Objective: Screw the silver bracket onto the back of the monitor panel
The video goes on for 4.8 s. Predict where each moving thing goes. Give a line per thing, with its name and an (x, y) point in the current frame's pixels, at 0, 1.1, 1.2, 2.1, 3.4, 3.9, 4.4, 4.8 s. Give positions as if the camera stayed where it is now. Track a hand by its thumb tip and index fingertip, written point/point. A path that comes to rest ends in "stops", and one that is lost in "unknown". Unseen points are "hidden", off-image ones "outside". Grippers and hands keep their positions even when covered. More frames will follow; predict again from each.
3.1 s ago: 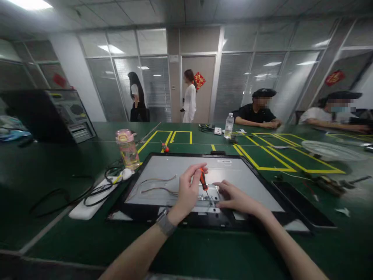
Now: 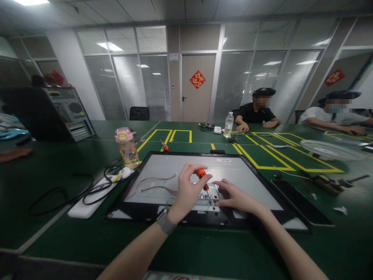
left hand: (210, 175)/(208, 169) (207, 173)/(210, 169) (201, 171)/(206, 165) (202, 170)/(206, 162) (203, 170)/(208, 165) (207, 174)/(210, 169) (209, 176)/(211, 171) (209, 176)/(211, 172)

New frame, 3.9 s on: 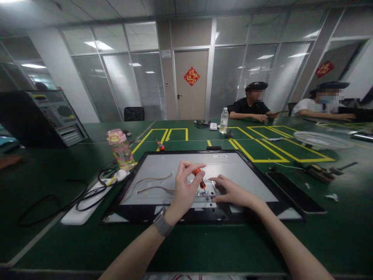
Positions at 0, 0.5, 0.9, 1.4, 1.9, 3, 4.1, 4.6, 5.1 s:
left hand: (201, 171)/(205, 166) (203, 173)/(205, 168) (203, 174)/(205, 169) (200, 172)/(204, 166) (195, 170)/(201, 161) (198, 171)/(202, 164) (194, 171)/(197, 160) (196, 172)/(201, 161) (197, 173)/(202, 161)

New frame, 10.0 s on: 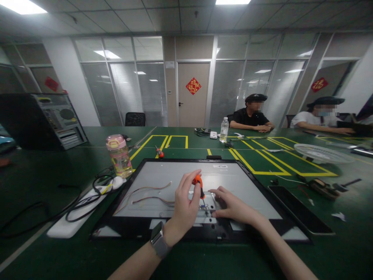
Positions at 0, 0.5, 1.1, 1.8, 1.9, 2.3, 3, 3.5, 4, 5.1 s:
left hand: (197, 184)/(202, 173) (199, 185)/(203, 174) (200, 185)/(203, 175) (202, 187)/(208, 174) (202, 186)/(207, 175) (202, 187)/(207, 176) (199, 186)/(205, 175) (203, 187)/(207, 176) stops

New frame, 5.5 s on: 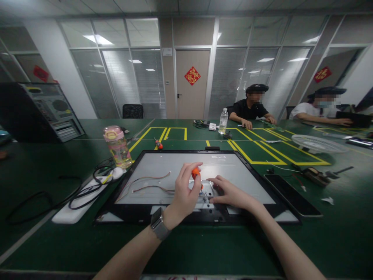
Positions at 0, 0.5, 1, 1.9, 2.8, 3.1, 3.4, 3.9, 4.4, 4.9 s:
orange and black screwdriver: (199, 182) (201, 183) (203, 184) (171, 168) (179, 174) (181, 176) (183, 176) (178, 179) stops
left hand: (198, 175)/(203, 165) (200, 176)/(205, 168) (204, 177)/(207, 168) (176, 164)/(168, 154) (183, 171)/(176, 159) (186, 173)/(182, 161) (186, 173)/(183, 162) (178, 168)/(181, 165) (182, 170)/(180, 166) (181, 170)/(182, 166)

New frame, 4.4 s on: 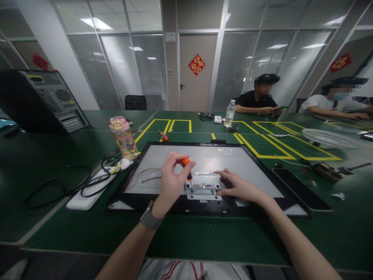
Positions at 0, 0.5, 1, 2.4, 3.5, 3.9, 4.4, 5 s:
left hand: (192, 162)/(189, 158) (191, 162)/(191, 158) (184, 159)/(190, 154) (179, 157)/(188, 152) (188, 160)/(191, 154) (183, 158)/(187, 149) (186, 161)/(192, 151) (185, 160)/(187, 153)

